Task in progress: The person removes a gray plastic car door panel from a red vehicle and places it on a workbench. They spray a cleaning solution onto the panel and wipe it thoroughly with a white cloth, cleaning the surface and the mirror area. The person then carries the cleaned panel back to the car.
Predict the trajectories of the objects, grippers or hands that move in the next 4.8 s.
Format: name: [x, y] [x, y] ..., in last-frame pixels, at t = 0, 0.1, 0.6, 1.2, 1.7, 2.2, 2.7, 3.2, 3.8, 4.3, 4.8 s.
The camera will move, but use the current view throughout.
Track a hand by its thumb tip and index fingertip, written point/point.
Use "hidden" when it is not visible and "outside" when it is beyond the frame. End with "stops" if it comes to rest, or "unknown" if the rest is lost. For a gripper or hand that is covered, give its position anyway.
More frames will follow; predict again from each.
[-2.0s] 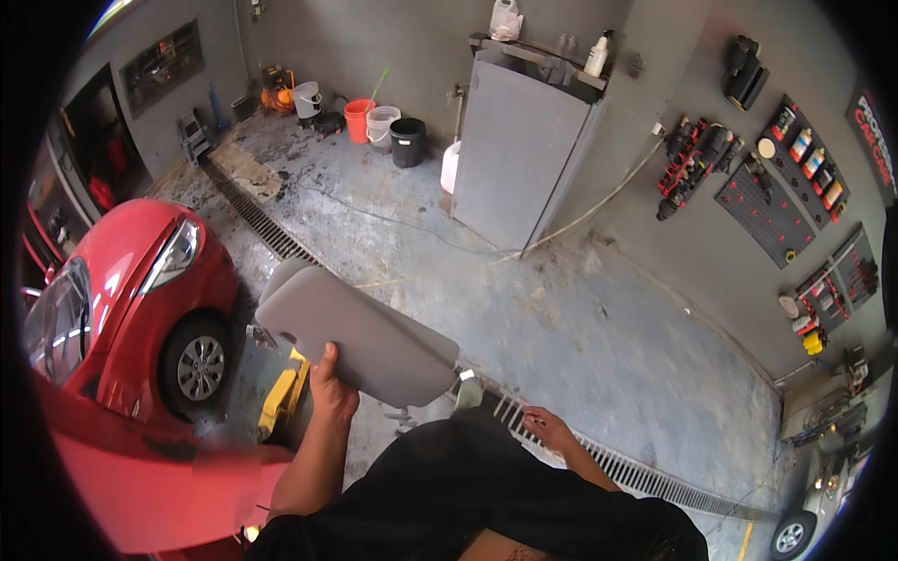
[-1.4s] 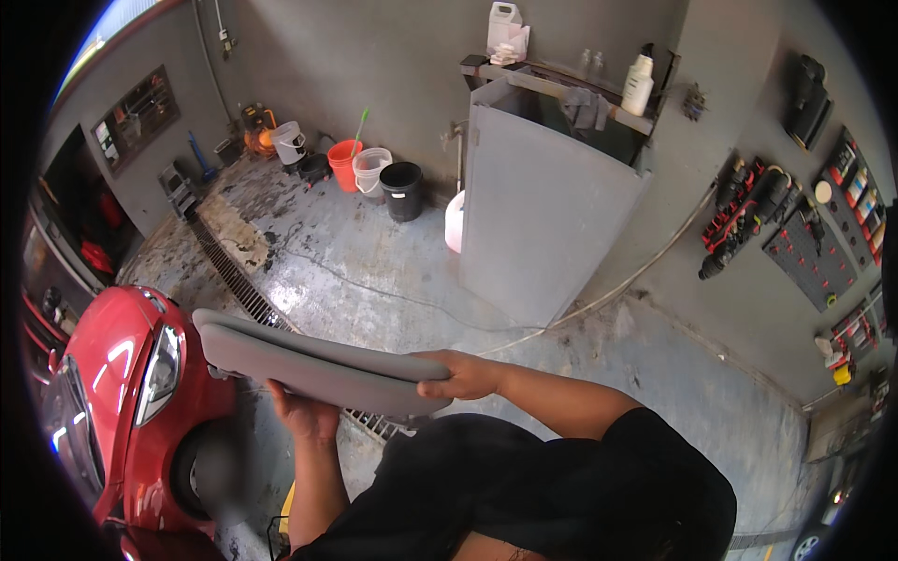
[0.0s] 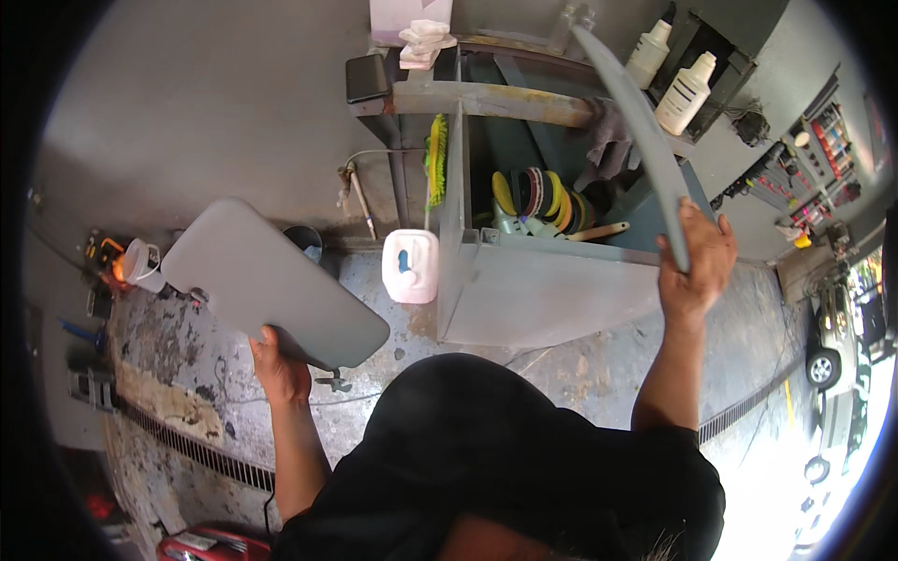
gray sun visor with mirror: [274, 285] [276, 268] [292, 267] [299, 259] [241, 359] [178, 442] [214, 502] [204, 534] outside outside outside
gray sun visor with rectangular recess: [638, 137] [623, 145] [576, 162] [567, 160] [577, 157] stops
left hand: [263, 329]/[263, 305] [266, 310]/[265, 288] [272, 297]/[276, 276] [288, 294]/[291, 275] [241, 399]/[244, 368] [182, 535]/[175, 532] [239, 543]/[231, 539] [237, 553]/[245, 558] outside outside outside
right hand: [664, 231]/[684, 210] [646, 233]/[650, 205] [556, 260]/[570, 213] [551, 273]/[570, 224] [383, 384]/[351, 305] [237, 434]/[225, 415] [194, 447]/[187, 448] unknown

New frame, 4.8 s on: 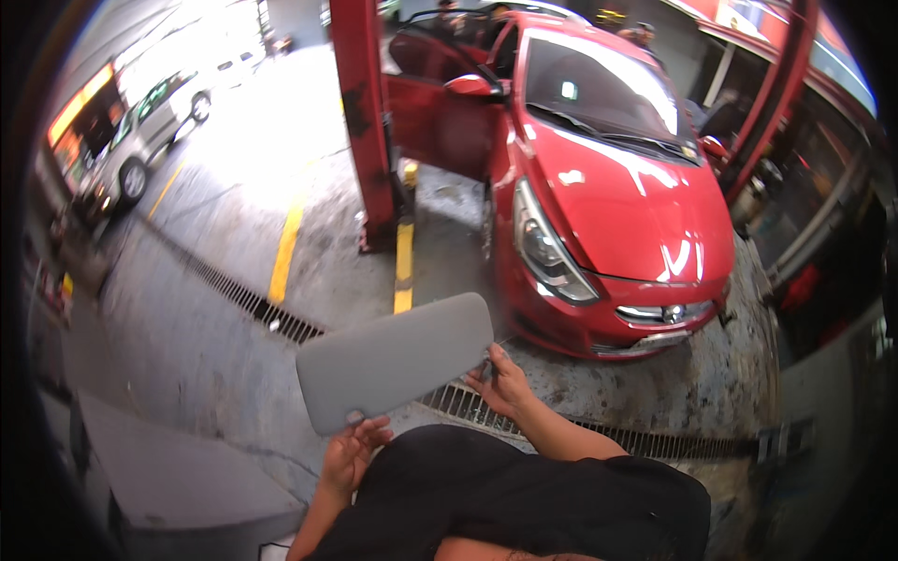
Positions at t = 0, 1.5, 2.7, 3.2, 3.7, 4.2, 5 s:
gray sun visor with mirror: [396, 362] [187, 426] [354, 504] [309, 461] [310, 421] [319, 539] outside
left hand: [352, 437]/[367, 417] [200, 441]/[212, 435] [342, 507]/[354, 506] [296, 463]/[307, 461] [296, 454]/[309, 455] [327, 539]/[350, 539] outside
right hand: [499, 348]/[489, 347] [205, 452]/[189, 448] unknown

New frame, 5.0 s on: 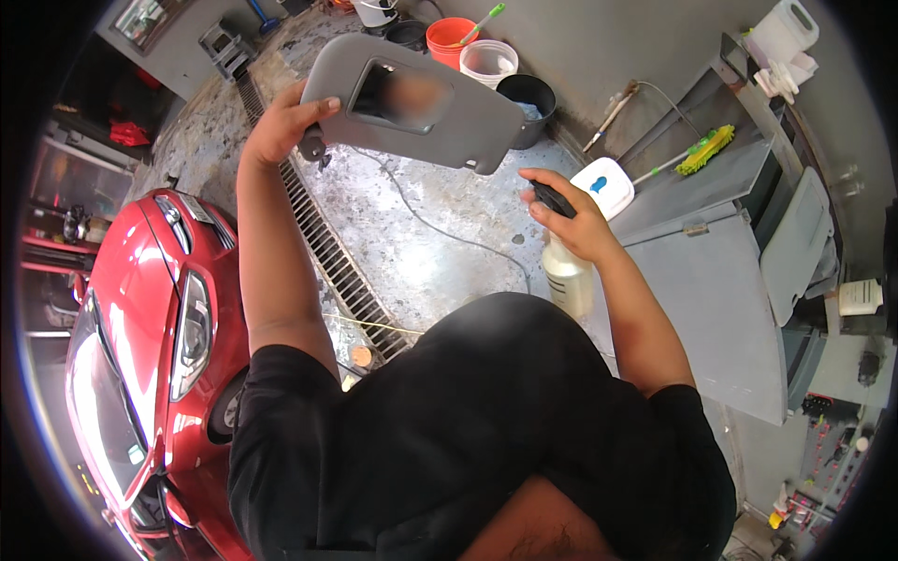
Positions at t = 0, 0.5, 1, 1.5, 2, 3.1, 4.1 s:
gray sun visor with mirror: [411, 107] [403, 118] [432, 128] [433, 133] [446, 125] [560, 105] [805, 200]
spray bottle with black trigger: [567, 264] [561, 263] [588, 277] [598, 277] [602, 289] [599, 290] [736, 434]
left hand: [335, 101]/[341, 95] [317, 136]/[325, 132] [334, 160]/[343, 146] [341, 173]/[338, 164] [334, 167]/[329, 155] [485, 126]/[481, 119] [754, 169]/[753, 169]
right hand: [535, 209]/[527, 179] [535, 194]/[527, 175] [583, 196]/[571, 175] [598, 203]/[587, 180] [611, 213]/[600, 188] [632, 273]/[621, 205] [760, 459]/[783, 425]

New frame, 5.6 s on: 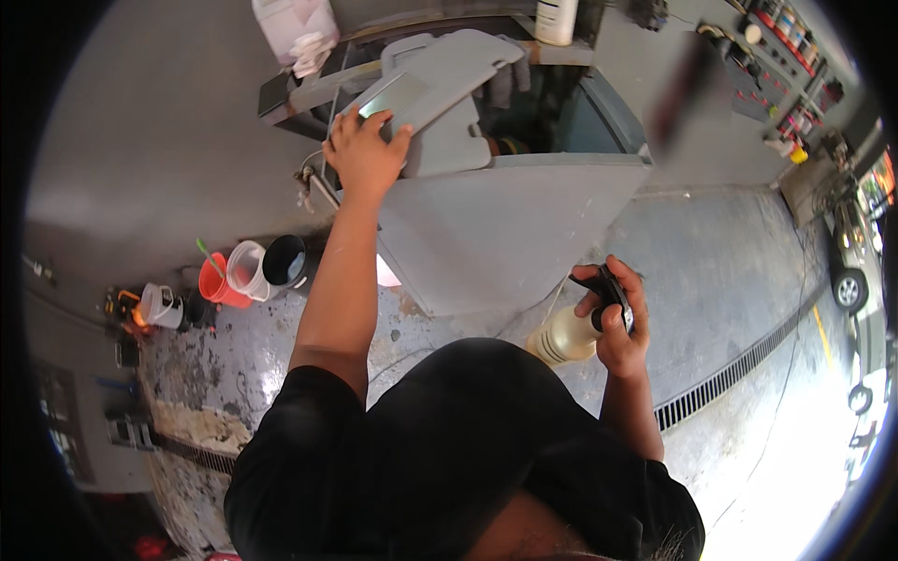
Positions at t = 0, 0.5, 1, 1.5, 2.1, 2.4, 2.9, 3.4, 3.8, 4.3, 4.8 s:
gray sun visor with mirror: [428, 84] [420, 86] [415, 94] [415, 94] [415, 94] [415, 94] [415, 94] [415, 94] [415, 94] [424, 87] [370, 37]
spray bottle with black trigger: [570, 331] [556, 290] [438, 317] [411, 366] [430, 337] [432, 329] [441, 324] [448, 323] [488, 302] [570, 315] [558, 334]
left hand: [405, 131]/[385, 115] [413, 142]/[381, 115] [465, 347]/[428, 310] [452, 366]/[421, 347] [472, 347]/[444, 315] [471, 339]/[443, 311] [477, 336]/[453, 312] [483, 332]/[460, 310] [398, 338]/[367, 313] [343, 161]/[375, 107] [318, 113]/[309, 102]
right hand: [609, 315]/[606, 258] [584, 269]/[569, 220] [371, 323]/[329, 304] [322, 372]/[306, 370] [347, 314]/[327, 313] [351, 311]/[331, 313] [359, 307]/[340, 311] [369, 303]/[348, 309] [438, 281]/[415, 275] [549, 276]/[533, 265] [553, 282]/[543, 259]

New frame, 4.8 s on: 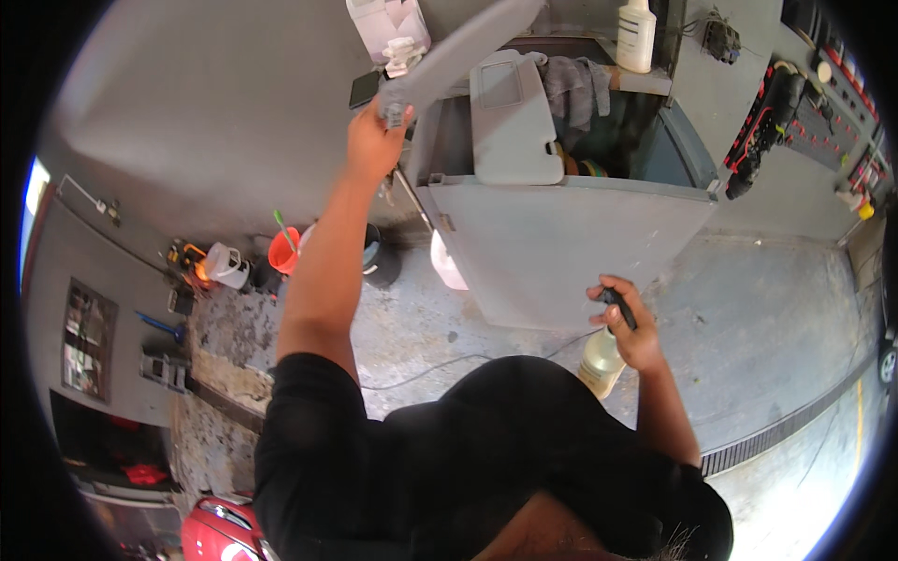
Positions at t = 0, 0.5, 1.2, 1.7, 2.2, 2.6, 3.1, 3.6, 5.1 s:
gray sun visor with mirror: [460, 49] [365, 185] [313, 237] [311, 232] [292, 236] [292, 242] [303, 258] [318, 278] [303, 262]
spray bottle with black trigger: [603, 356] [445, 365] [416, 347] [396, 340] [397, 320] [393, 368] [429, 354] [525, 228] hidden
left hand: [408, 113]/[401, 101] [317, 237]/[308, 215] [278, 285]/[261, 260] [283, 284]/[266, 260] [263, 285]/[250, 265] [266, 285]/[254, 264] [271, 301]/[262, 277] [265, 325]/[263, 321] [279, 299]/[281, 297]
right hand: [608, 305]/[602, 281] [388, 313]/[377, 286] [401, 228]/[397, 207] [363, 238]/[360, 222] [375, 228]/[371, 214] [323, 320]/[316, 303] [368, 278]/[369, 261] [614, 84]/[600, 59] [421, 39]/[441, 26]

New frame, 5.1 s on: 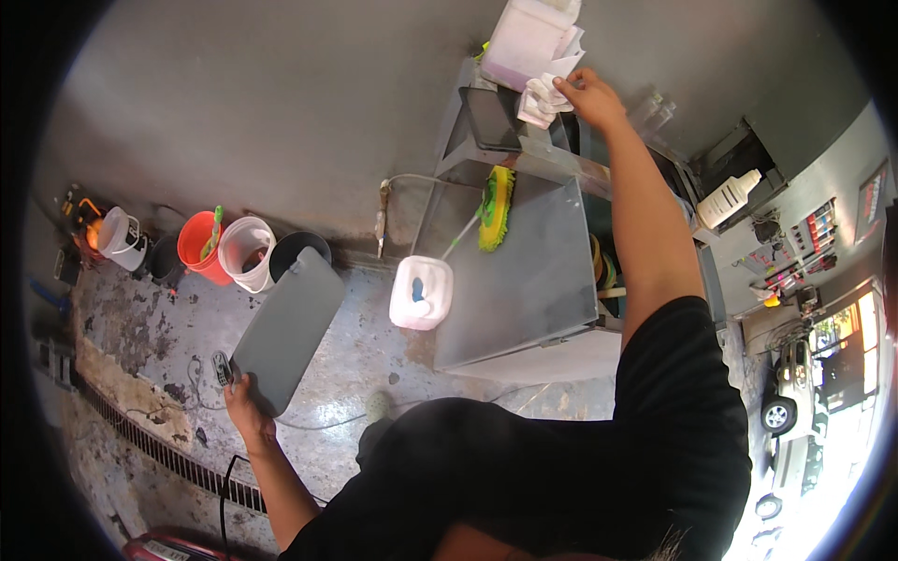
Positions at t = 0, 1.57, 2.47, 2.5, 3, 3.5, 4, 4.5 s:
gray sun visor with mirror: [288, 331] [444, 477] [267, 504] [253, 496] [201, 445] [199, 454] [171, 501] [149, 484]
small white sponge: [553, 93] [373, 514] [243, 421] [223, 461] [172, 404] [218, 379] hidden hidden
left hand: [243, 376]/[238, 366] [399, 554]/[365, 507] [206, 529]/[190, 483] [199, 524]/[180, 476] [182, 474]/[159, 433] [201, 491]/[174, 453] [162, 513]/[141, 495] [127, 479]/[119, 479]
right hand: [557, 83]/[574, 77] [381, 516]/[366, 515] [273, 422]/[278, 396] [262, 431]/[266, 407] [194, 436]/[192, 414] [229, 405]/[230, 392] [254, 440]/[246, 405] [528, 469]/[526, 475]

